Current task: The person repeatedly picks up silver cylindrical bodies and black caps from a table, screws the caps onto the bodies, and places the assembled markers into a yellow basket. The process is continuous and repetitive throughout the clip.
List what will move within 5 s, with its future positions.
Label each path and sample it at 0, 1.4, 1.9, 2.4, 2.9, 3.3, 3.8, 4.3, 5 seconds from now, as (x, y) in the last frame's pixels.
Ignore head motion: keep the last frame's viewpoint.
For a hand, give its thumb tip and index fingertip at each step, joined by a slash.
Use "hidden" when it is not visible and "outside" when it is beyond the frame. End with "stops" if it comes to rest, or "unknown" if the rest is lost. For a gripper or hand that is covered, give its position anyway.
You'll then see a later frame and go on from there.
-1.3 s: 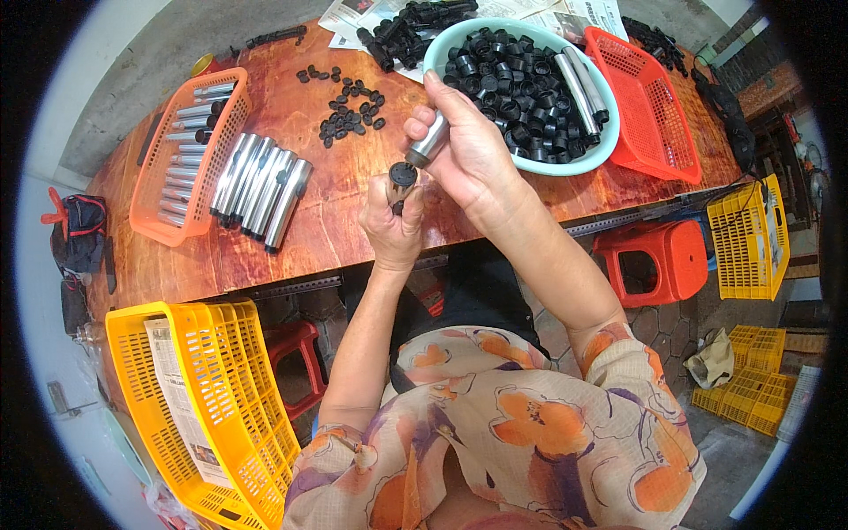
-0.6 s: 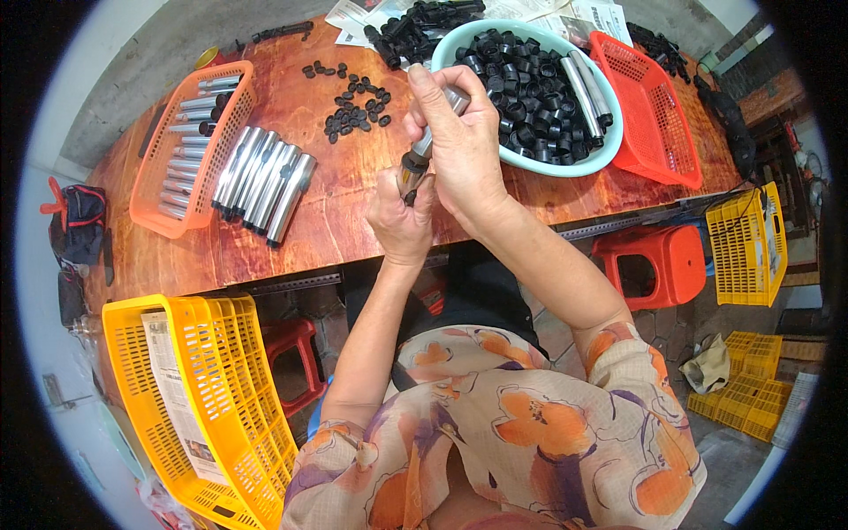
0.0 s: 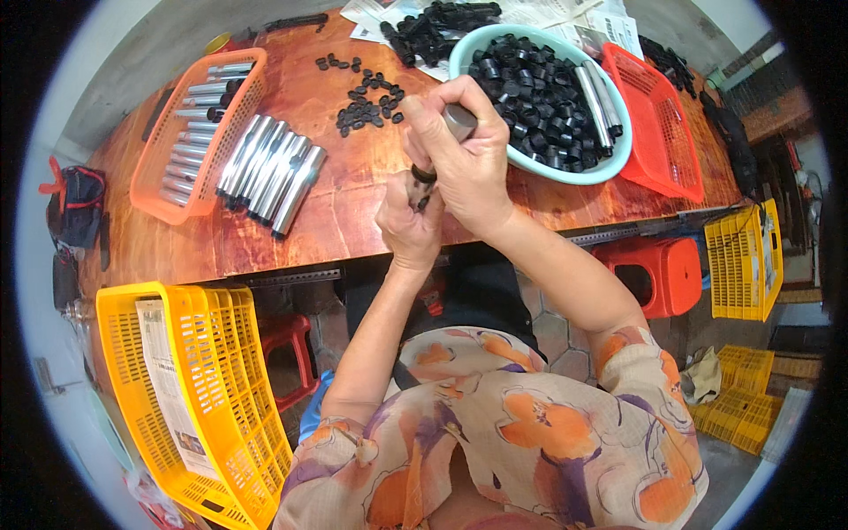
short steel cylindrical tool: (447, 136) (402, 176) (412, 158) (459, 128) (476, 179) (481, 199) (493, 208) (482, 205) hidden
silver tube with black cap: (420, 192) (409, 215) (418, 211) (416, 196) (415, 235) (348, 159) (256, 157) stops
left hand: (446, 183)/(420, 180) (443, 189)/(433, 181) (437, 198)/(423, 215) (447, 206)/(436, 213) (386, 190)/(441, 234) (355, 172)/(349, 174) (266, 158)/(262, 135) (286, 144)/(269, 116) (584, 80)/(548, 76)
right hand: (409, 111)/(429, 122) (346, 170)/(369, 180) (357, 140)/(391, 168) (457, 50)/(467, 99) (437, 146)/(410, 164) (449, 165)/(434, 177) (480, 163)/(461, 175) (465, 173)/(449, 181) (461, 178)/(485, 207)

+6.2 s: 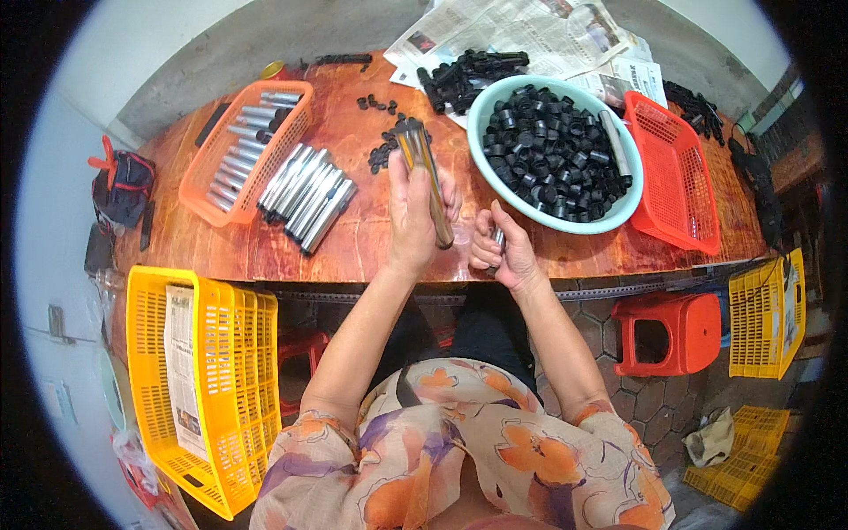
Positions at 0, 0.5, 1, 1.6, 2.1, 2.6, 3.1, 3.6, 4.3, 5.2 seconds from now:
short steel cylindrical tool: (497, 246) (457, 173) (446, 177) (441, 175) (435, 177) (439, 166) (431, 180) (440, 192) (427, 193) (502, 260)
silver tube with black cap: (425, 183) (424, 225) (423, 223) (423, 223) (423, 221) (428, 219) (440, 240) (448, 246) (443, 247) (318, 180)
left hand: (423, 164)/(438, 160) (429, 234)/(426, 229) (437, 235)/(427, 227) (433, 236)/(430, 222) (436, 231)/(426, 226) (444, 226)/(429, 220) (465, 247)/(458, 235) (464, 247)/(454, 238) (459, 245)/(452, 242) (328, 191)/(313, 186)
right hand: (494, 204)/(485, 229) (455, 107)/(469, 145) (439, 120)/(455, 145) (431, 118)/(442, 137) (414, 118)/(425, 142) (408, 125)/(418, 149) (398, 177)/(425, 192) (405, 183)/(431, 204) (387, 173)/(415, 201) (474, 243)/(490, 263)

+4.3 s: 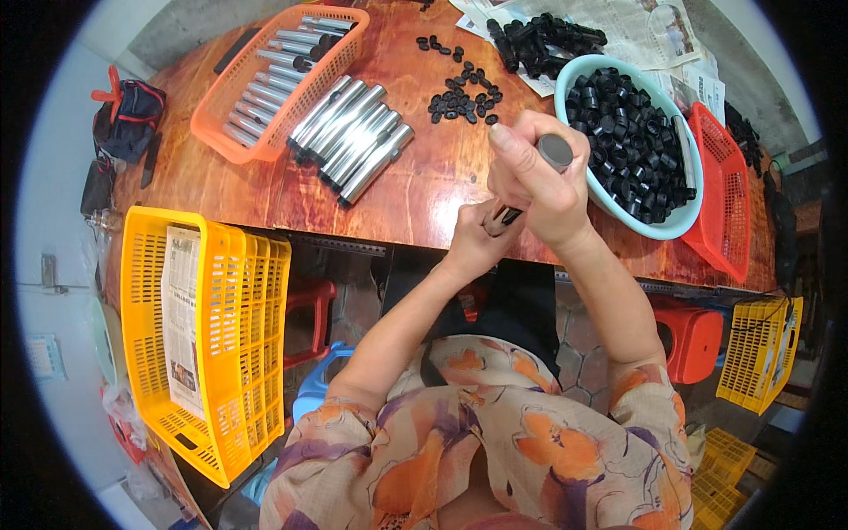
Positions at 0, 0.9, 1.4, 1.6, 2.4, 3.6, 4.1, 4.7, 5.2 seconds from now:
short steel cylindrical tool: (543, 166) (568, 244) (567, 243) (555, 241) hidden (572, 163) (546, 152) stops
silver tube with black cap: (502, 217) (366, 120) (361, 125) (365, 129) (364, 140) stops
silver tube with black cap: (686, 155) (686, 155) (686, 155) (686, 155) (669, 152) (498, 197) stops
left hand: (523, 219)/(515, 214) (376, 134)/(360, 127) (372, 134)/(357, 116) (370, 129)/(355, 112) (692, 163)/(666, 127) (512, 205)/(497, 199) (518, 209)/(503, 192) (519, 206)/(506, 193) (514, 200)/(503, 192)
right hand: (500, 130)/(522, 170) (543, 222)/(555, 246) (543, 223)/(552, 245) (531, 224)/(534, 243) (523, 225)/(529, 217) (591, 99)/(586, 135) (556, 88)/(554, 112) stops

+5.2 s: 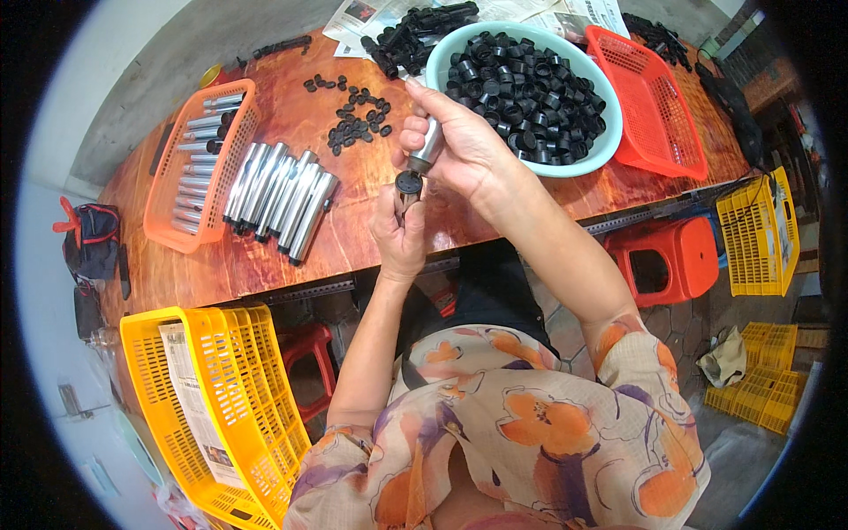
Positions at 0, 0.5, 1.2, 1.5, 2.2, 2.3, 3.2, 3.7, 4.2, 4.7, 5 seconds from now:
short steel cylindrical tool: (428, 142) (427, 142) (426, 141) (423, 162) (427, 167) (428, 167) (540, 79) (559, 106) (540, 139) (540, 139) hidden
silver tube with black cap: (405, 196) (406, 196) (412, 203) (413, 224) (411, 228) (409, 229) (399, 253) (288, 419) (221, 466) (171, 375) (171, 350)
left hand: (419, 198)/(412, 194) (421, 198)/(412, 198) (430, 199)/(415, 197) (447, 222)/(434, 203) (436, 217)/(430, 226) (431, 215)/(426, 219) (419, 260)/(413, 245) (301, 407)/(297, 392) (205, 459)/(210, 445) (181, 367)/(177, 368) (180, 346)/(174, 344)
right hand: (413, 81)/(417, 100) (407, 81)/(409, 99) (379, 122)/(396, 140) (370, 179)/(400, 185) (376, 163)/(405, 183) (376, 161)/(402, 184) (503, 70)/(517, 87) (548, 109)/(549, 97) (400, 215)/(390, 209) (392, 220)/(388, 216) (413, 217)/(406, 214)

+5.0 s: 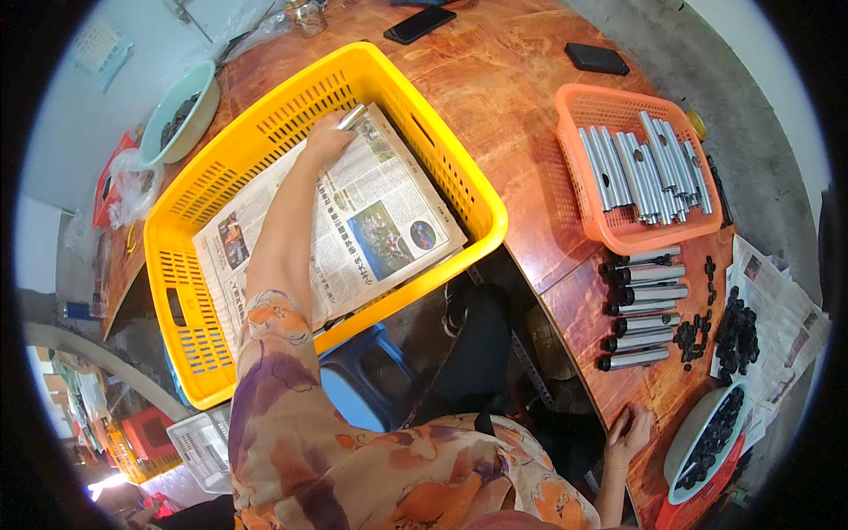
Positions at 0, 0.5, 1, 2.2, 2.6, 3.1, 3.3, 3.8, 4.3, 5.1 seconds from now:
silver tube with black cap: (346, 125) (311, 133) (309, 138) (347, 127) (356, 121) (355, 117) (357, 117) (342, 113) stops
folded newspaper sheet: (331, 228) (341, 232) (339, 234) (337, 228) (349, 224) stops
left hand: (356, 135)/(350, 122) (317, 145)/(316, 136) (322, 150)/(316, 148) (330, 117)/(332, 120) (339, 115)/(325, 124) (336, 115)/(325, 119) (337, 115)/(330, 119) (320, 117)/(331, 119) (334, 118)/(329, 121) (337, 108)/(341, 104)

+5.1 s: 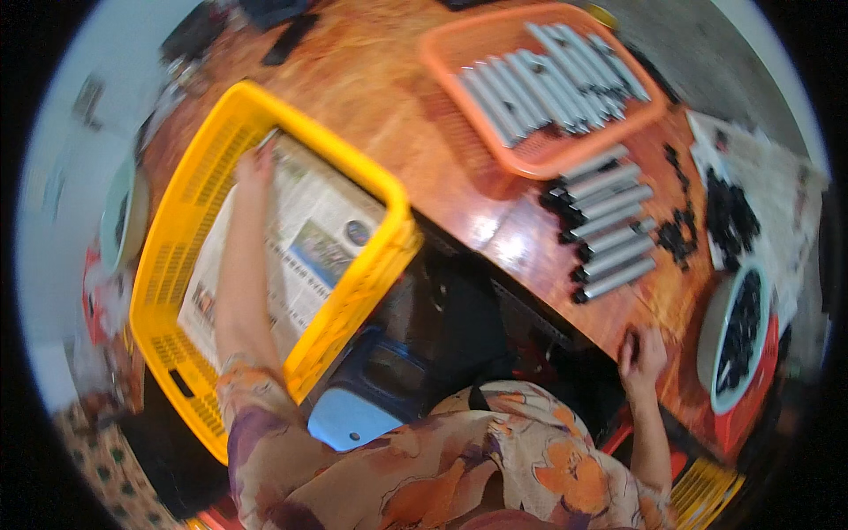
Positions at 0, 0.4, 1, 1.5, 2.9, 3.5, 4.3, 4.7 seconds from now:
silver tube with black cap: (615, 281) (615, 281) (629, 269) (616, 296) (277, 158) (266, 161) stops
silver tube with black cap: (615, 260) (615, 260) (615, 260) (615, 260) (615, 260) (615, 260) (288, 111) (274, 160)
left hand: (253, 149)/(256, 143) (533, 161)/(534, 140) (616, 285)/(612, 273) (589, 316)/(599, 291) (286, 145)/(290, 142) (597, 256)/(596, 239) (267, 125)/(305, 112) (267, 156)/(276, 156)
right hand: (633, 337)/(634, 330) (628, 336)/(633, 330) (637, 308)/(650, 287) (647, 303)/(654, 281) (645, 307)/(647, 297) (638, 306)/(643, 296) stops

